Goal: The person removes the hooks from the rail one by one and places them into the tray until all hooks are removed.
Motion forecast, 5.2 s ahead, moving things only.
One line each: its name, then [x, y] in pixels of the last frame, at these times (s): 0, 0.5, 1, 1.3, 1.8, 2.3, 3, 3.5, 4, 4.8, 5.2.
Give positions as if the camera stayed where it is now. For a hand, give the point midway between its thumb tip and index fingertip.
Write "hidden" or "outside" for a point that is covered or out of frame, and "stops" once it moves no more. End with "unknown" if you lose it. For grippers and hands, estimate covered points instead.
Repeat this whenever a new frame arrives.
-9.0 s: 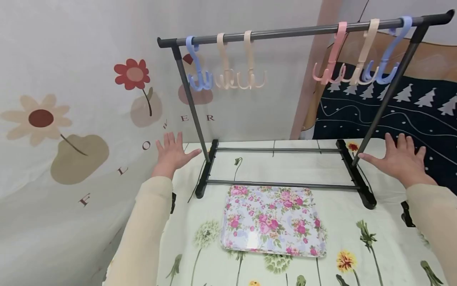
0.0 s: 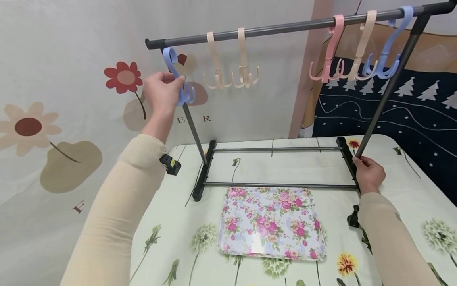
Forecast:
blue plastic hook: [179, 78] [200, 100] [216, 109] [231, 121] [261, 142] [276, 156] [290, 179] [297, 188] [296, 193] stops
left hand: [174, 76] [195, 99] [211, 109] [228, 122] [257, 142] [274, 156] [287, 180] [294, 189] [293, 192] [278, 174] [268, 156]

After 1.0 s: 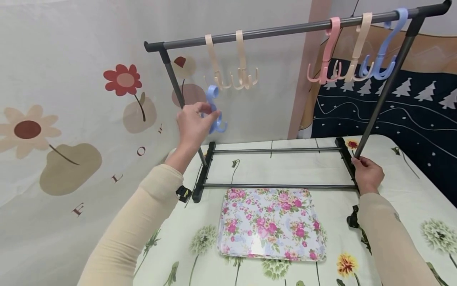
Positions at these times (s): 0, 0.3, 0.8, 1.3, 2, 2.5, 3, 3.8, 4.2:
blue plastic hook: [215, 110] [230, 123] [260, 143] [275, 157] [289, 179] [296, 189] [295, 193] stops
left hand: [210, 111] [226, 123] [256, 143] [272, 157] [286, 181] [293, 190] [292, 193] [277, 175] [266, 156]

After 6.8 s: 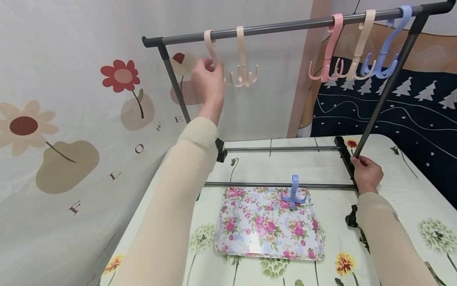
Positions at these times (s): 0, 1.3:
beige plastic hook: [215, 60] [206, 40]
left hand: [210, 60] [202, 42]

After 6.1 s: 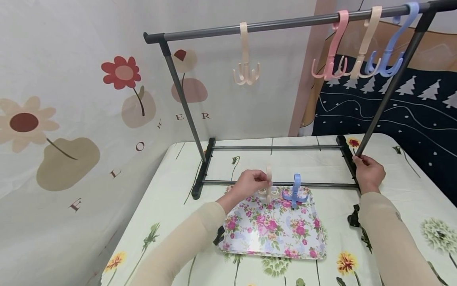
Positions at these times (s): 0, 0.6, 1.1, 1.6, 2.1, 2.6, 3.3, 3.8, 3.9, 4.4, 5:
left hand: [265, 183] [266, 188] [266, 190] [256, 182] [240, 149] [220, 105] [228, 65] [236, 54] stops

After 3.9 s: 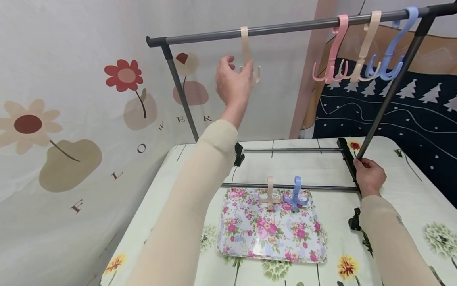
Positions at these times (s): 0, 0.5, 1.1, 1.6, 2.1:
beige plastic hook: [246, 57] [247, 58] [246, 57] [244, 57] [241, 45]
left hand: [237, 57] [240, 57] [239, 57] [239, 57] [236, 45]

